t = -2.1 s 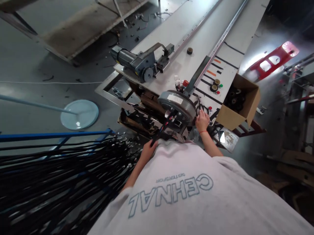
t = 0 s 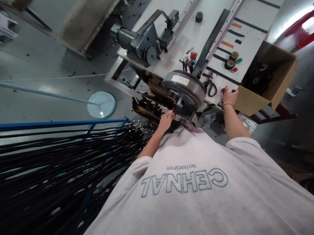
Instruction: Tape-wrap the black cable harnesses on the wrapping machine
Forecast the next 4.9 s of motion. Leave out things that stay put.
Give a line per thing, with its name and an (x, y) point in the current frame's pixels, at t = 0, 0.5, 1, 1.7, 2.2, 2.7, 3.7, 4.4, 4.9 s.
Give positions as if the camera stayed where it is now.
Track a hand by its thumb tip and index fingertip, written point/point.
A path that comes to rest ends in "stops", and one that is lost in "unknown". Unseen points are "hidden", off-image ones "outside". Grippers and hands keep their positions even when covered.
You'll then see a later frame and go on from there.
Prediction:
black cable harness: (174, 109) (171, 120) (170, 117) (177, 110) (167, 120) (171, 115) (170, 119) (171, 115) (175, 109)
left hand: (172, 110)/(172, 118) (175, 124)/(171, 128) (171, 120)/(170, 123) (176, 106)/(177, 115) (165, 130)/(163, 133) (171, 118)/(171, 121) (161, 137)/(160, 141) (168, 121)/(168, 127) (171, 109)/(175, 115)
right hand: (226, 86)/(235, 89) (226, 87)/(235, 89) (225, 88)/(235, 89) (226, 87)/(235, 90) (225, 88)/(234, 90) (225, 87)/(233, 90) (225, 89)/(233, 90) (225, 89)/(234, 91) (224, 86)/(235, 81)

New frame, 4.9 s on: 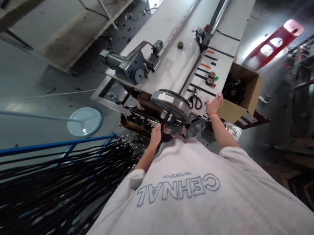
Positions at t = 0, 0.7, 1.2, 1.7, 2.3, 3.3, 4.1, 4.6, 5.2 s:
black scissors: (195, 99) (195, 99) (197, 110) (176, 128) (195, 108) (195, 105) stops
black cable harness: (164, 122) (165, 117) (149, 110) (145, 111) (164, 120) (161, 132) (161, 121) (160, 117) (182, 88)
left hand: (160, 123)/(164, 128) (169, 117)/(166, 119) (153, 110)/(146, 109) (147, 114)/(142, 114) (164, 112)/(166, 114) (168, 142)/(162, 147) (162, 124)/(163, 128) (157, 116)/(159, 121) (163, 124)/(163, 123)
right hand: (207, 98)/(215, 94) (175, 92)/(174, 101) (192, 120)/(192, 116) (167, 121)/(174, 134) (194, 111)/(197, 113) (210, 87)/(214, 80) (208, 85)/(209, 78) (164, 119)/(163, 119) (159, 119)/(152, 111)

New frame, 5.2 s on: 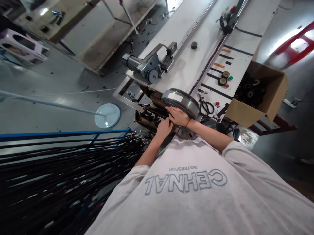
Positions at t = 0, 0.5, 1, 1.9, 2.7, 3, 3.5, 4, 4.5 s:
black cable harness: (193, 88) (171, 127) (171, 129) (191, 89) (194, 86) stops
left hand: (173, 122)/(173, 122) (171, 137)/(171, 141) (169, 138)/(168, 142) (171, 128)/(171, 129) (165, 133)/(163, 139) (169, 124)/(171, 130) (172, 125)/(174, 125) (167, 120)/(173, 128) (171, 125)/(173, 128)
right hand: (169, 117)/(163, 109) (217, 102)/(232, 102) (219, 102)/(232, 102) (222, 101)/(231, 103) (219, 102)/(231, 102) (219, 102)/(231, 102) (221, 101)/(231, 102) (222, 99)/(231, 102) (219, 101)/(232, 102)

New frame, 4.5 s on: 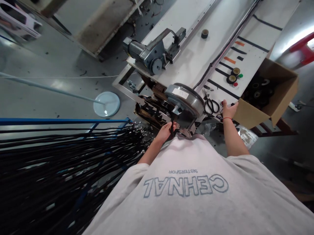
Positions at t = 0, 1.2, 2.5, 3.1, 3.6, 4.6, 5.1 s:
black cable harness: (201, 82) (202, 79) (203, 78) (203, 78) (203, 79) (215, 67) (207, 77)
left hand: (172, 121)/(174, 124) (176, 121)/(174, 123) (172, 122)/(171, 127) (174, 120)/(173, 125) (175, 122)/(175, 125) (175, 118)/(172, 124) (182, 111)/(180, 114)
right hand: (224, 100)/(237, 102) (224, 101)/(236, 102) (224, 100)/(236, 102) (224, 101)/(237, 102) (224, 101)/(236, 102) (190, 78)/(193, 80) unknown

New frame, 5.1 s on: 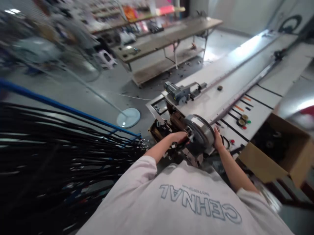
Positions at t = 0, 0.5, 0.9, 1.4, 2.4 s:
black cable harness: (218, 116) (221, 115) (218, 114) (218, 113) (211, 117)
left hand: (193, 138)/(190, 140) (193, 138)/(187, 140) (184, 129)/(179, 128) (182, 129)/(178, 132) (182, 145)/(173, 151)

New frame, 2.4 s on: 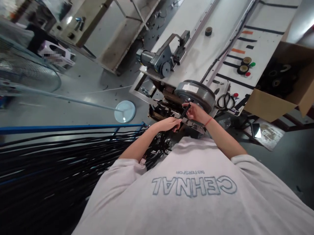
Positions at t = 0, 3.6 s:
left hand: (184, 120)/(177, 128) outside
right hand: (185, 102)/(183, 110) outside

